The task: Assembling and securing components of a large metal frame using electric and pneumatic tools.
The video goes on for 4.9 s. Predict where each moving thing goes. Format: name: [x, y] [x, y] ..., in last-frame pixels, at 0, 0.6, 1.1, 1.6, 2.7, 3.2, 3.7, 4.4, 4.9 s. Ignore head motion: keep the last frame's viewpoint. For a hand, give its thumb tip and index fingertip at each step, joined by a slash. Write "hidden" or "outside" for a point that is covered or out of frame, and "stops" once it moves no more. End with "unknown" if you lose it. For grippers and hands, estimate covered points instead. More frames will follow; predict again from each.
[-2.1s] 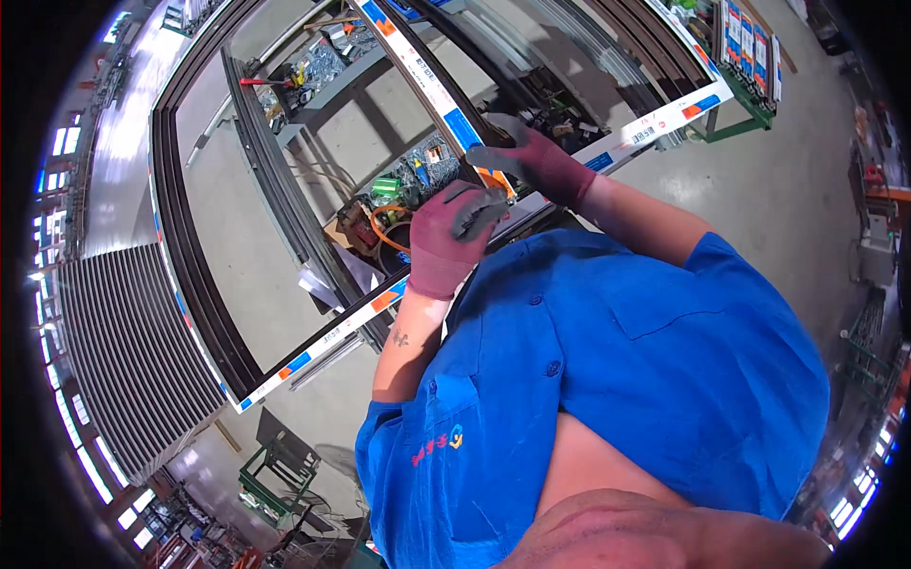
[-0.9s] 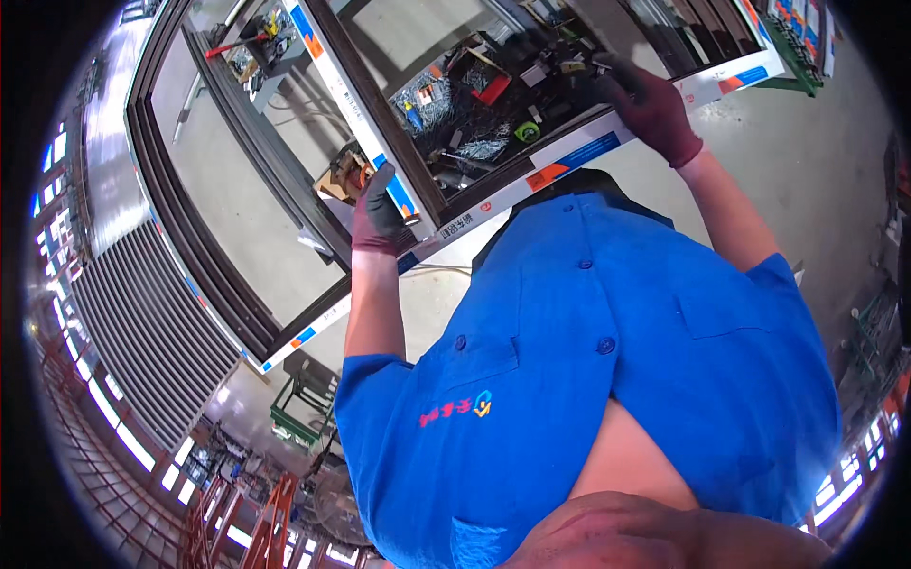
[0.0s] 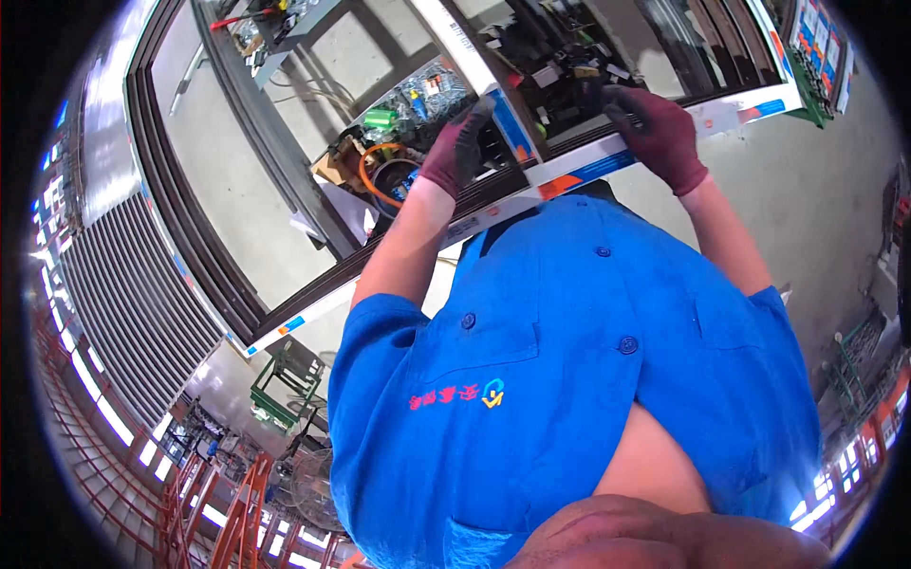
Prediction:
aluminium crossbar with printed film: [458, 40] [501, 45] stops
pneumatic screwdriver with orange hose: hidden [456, 169] [456, 169] [456, 169] [456, 169] [450, 165] [452, 166] [514, 172] [572, 180]
left hand: [477, 101]/[491, 96] [412, 185]/[415, 183] [438, 196]/[436, 192] [419, 191]/[417, 192] [418, 189]/[414, 191] [429, 163]/[428, 158] [424, 156]/[420, 151] [461, 122]/[455, 116] [500, 135]/[504, 136]
right hand: [614, 110]/[612, 91] [563, 111]/[563, 95] [578, 124]/[574, 106] [582, 127]/[579, 108] [582, 128]/[577, 107] [576, 126]/[573, 106] [571, 131]/[577, 115] [637, 179]/[655, 178] [528, 173]/[534, 167]

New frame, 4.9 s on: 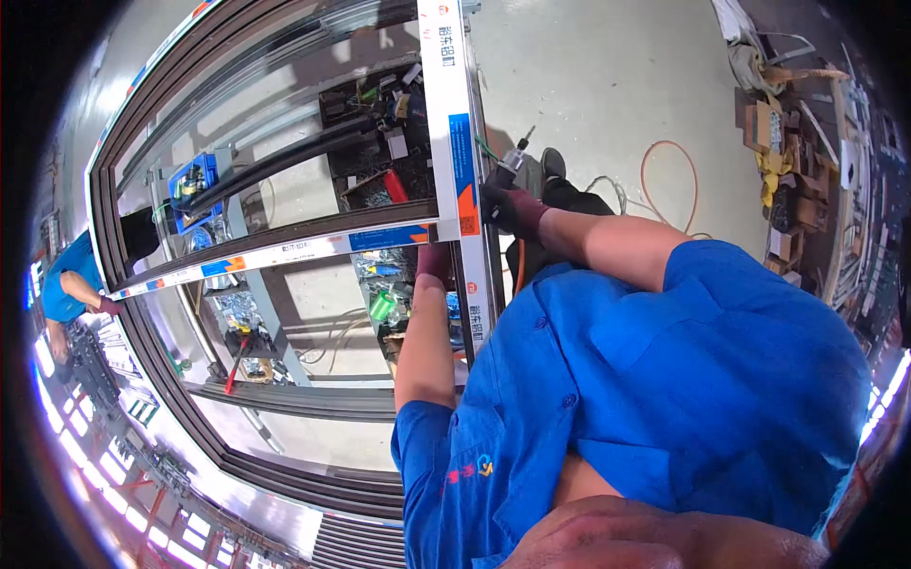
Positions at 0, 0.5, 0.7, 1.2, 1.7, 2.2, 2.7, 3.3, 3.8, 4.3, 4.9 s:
pneumatic screwdriver with orange hose: [508, 165] [604, 51] outside [525, 9] [576, 181] [601, 171] [603, 187] [592, 191] [581, 207] [581, 224] [577, 226]
long blue screw: hidden hidden [350, 321] [474, 128] [507, 195] [525, 236] [543, 257] [544, 246] [508, 220] stops
left hand: [438, 219]/[443, 213] [363, 293]/[355, 282] [369, 314]/[355, 287] [479, 129]/[483, 100] [512, 237]/[520, 222] [538, 259]/[513, 239] [545, 281]/[534, 249] [549, 275]/[547, 238] [417, 254]/[398, 249] [367, 231]/[388, 216] [373, 227]/[392, 209]
right hand: [483, 209]/[480, 200] [588, 54]/[580, 52] outside outside/[612, 50] [663, 188]/[618, 176] [669, 171]/[633, 159] [671, 181]/[639, 173] [652, 177]/[623, 173] [636, 199]/[613, 195] [625, 228]/[609, 219] [619, 231]/[601, 220]

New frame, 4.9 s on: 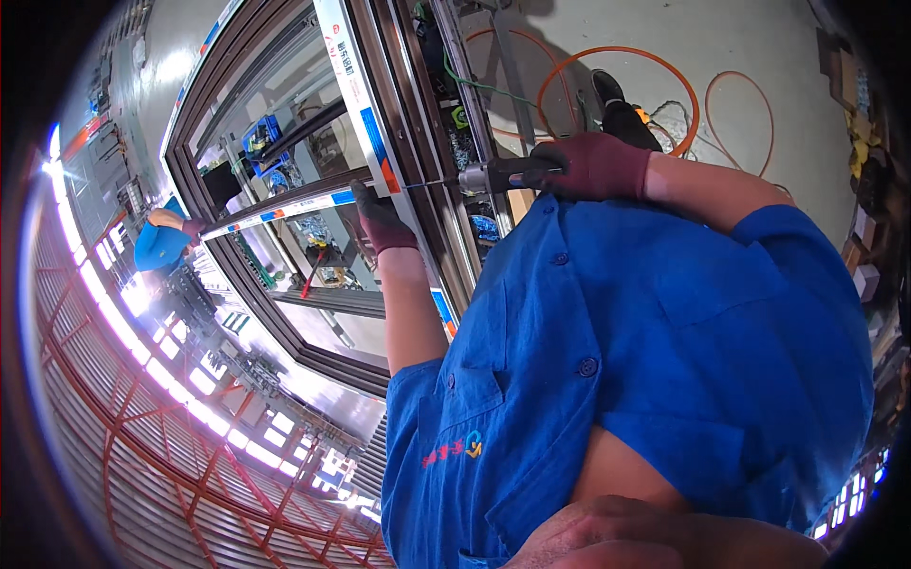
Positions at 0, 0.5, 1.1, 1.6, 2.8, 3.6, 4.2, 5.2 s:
pneumatic screwdriver with orange hose: [505, 175] [501, 172] [490, 175] [494, 174] [510, 179] [532, 189] [526, 176] [509, 159]
long blue screw: hidden hidden hidden hidden hidden [438, 196] [436, 184] [424, 172]
left hand: [350, 184]/[373, 165] [353, 184]/[374, 167] [351, 184]/[378, 165] [357, 182]/[387, 165] [373, 218]/[378, 195] [444, 200]/[442, 183] [350, 196]/[373, 177] [344, 189]/[370, 168]
right hand: [530, 184]/[542, 167] [531, 180]/[544, 161] [518, 183]/[539, 167] [522, 186]/[537, 165] [539, 193]/[551, 175] [562, 207]/[572, 185] [557, 193]/[565, 171] [530, 173]/[550, 154]

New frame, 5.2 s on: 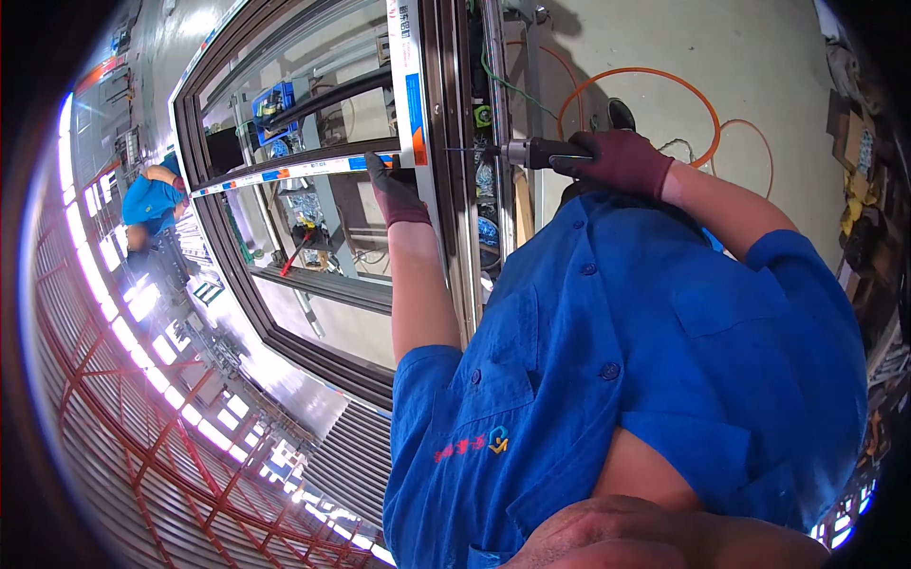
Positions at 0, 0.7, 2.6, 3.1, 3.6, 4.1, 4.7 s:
pneumatic screwdriver with orange hose: [541, 154] [539, 151] [589, 140] [567, 100] hidden hidden hidden
left hand: [362, 156]/[390, 143] [362, 156]/[384, 138] [475, 125]/[439, 105] [455, 129]/[413, 110] [430, 66]/[431, 72] [440, 86]/[435, 85] [436, 82]/[442, 90]
right hand: [562, 168]/[578, 157] [557, 161]/[577, 151] [519, 161]/[496, 147] [496, 106]/[500, 100] outside outside outside

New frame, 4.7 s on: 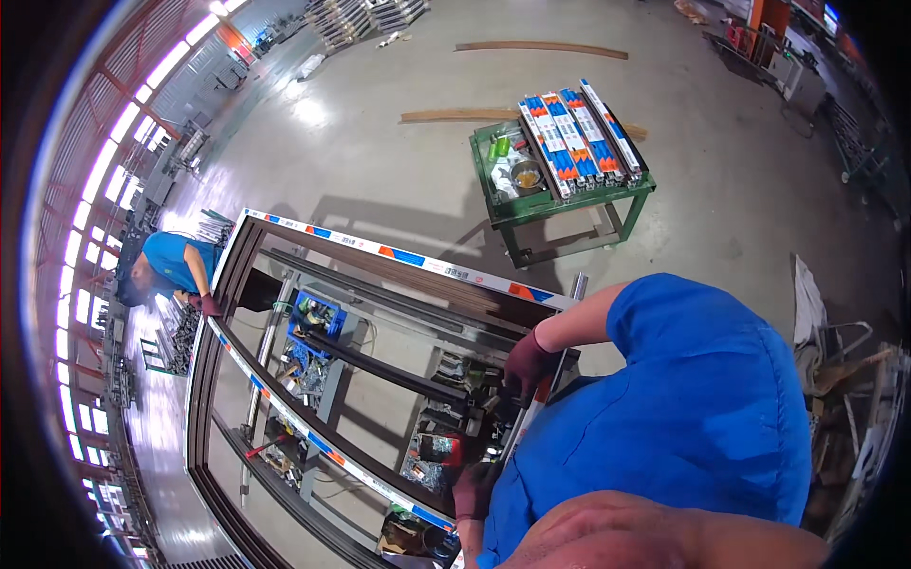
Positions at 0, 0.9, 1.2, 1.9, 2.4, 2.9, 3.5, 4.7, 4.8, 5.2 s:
white spacer strip: hidden [481, 374] [324, 426] [387, 492] [428, 474] [401, 479] stops
mallet with yellowish head: hidden hidden hidden hidden hidden hidden hidden [432, 481] [414, 481] [355, 512]
left hand: [494, 467]/[492, 467] [486, 456]/[474, 452] [406, 459]/[400, 455] [408, 512]/[412, 519] [466, 498]/[466, 500] [477, 495]/[483, 500] [494, 499]/[493, 498] [433, 477]/[440, 483] [413, 481]/[422, 482] [350, 504]/[356, 498]
right hand: [529, 406]/[527, 398] [496, 382]/[479, 369] [450, 417]/[418, 399] [482, 470]/[481, 455] [495, 464]/[494, 453] [488, 468]/[488, 457] [488, 469]/[489, 458] [490, 468]/[497, 457] [489, 468]/[497, 456] [489, 468]/[488, 452]

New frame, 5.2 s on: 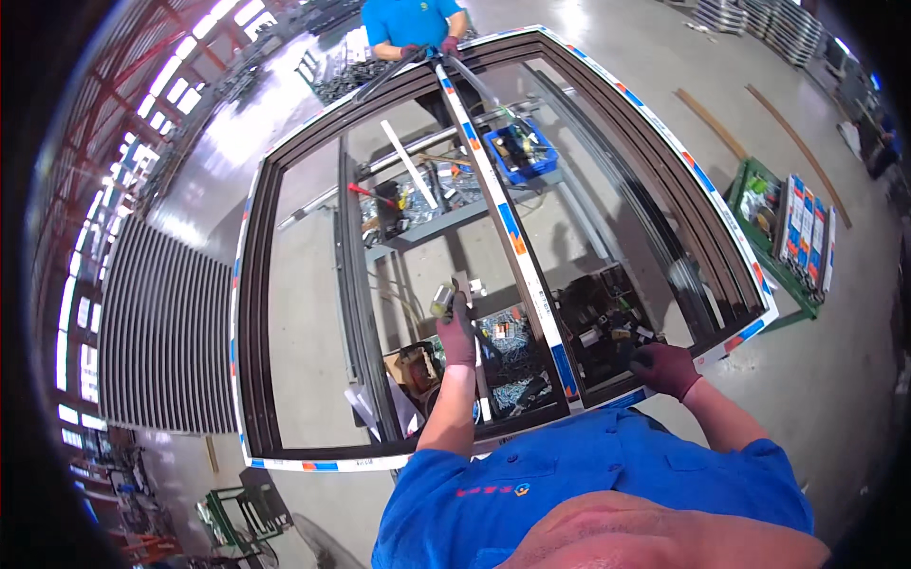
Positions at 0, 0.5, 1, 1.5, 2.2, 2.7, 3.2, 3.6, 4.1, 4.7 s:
mallet with yellowish head: [453, 307] [516, 377] [564, 408] [562, 386] [541, 302] [503, 310] [465, 331] [473, 325] [496, 319] [562, 281]
small flat metal piece: [463, 284] [492, 339] [567, 375] [566, 369] [524, 385] [502, 389] [494, 390] [501, 390] [494, 379] [544, 340]
left hand: [462, 295]/[467, 296] [491, 361]/[501, 349] [560, 398]/[558, 380] [562, 396]/[563, 374] [528, 390]/[503, 369] [519, 402]/[491, 365] [500, 405]/[483, 378] [512, 401]/[493, 372] [503, 388]/[490, 372] [545, 355]/[548, 323]
right hand: [635, 369]/[638, 357] [610, 397]/[590, 364] [637, 394]/[631, 392] [643, 386]/[633, 385] [587, 353]/[587, 351] [548, 367]/[547, 361] [522, 382]/[518, 379] [527, 374]/[524, 368] [539, 383]/[545, 368] [591, 340]/[588, 332]

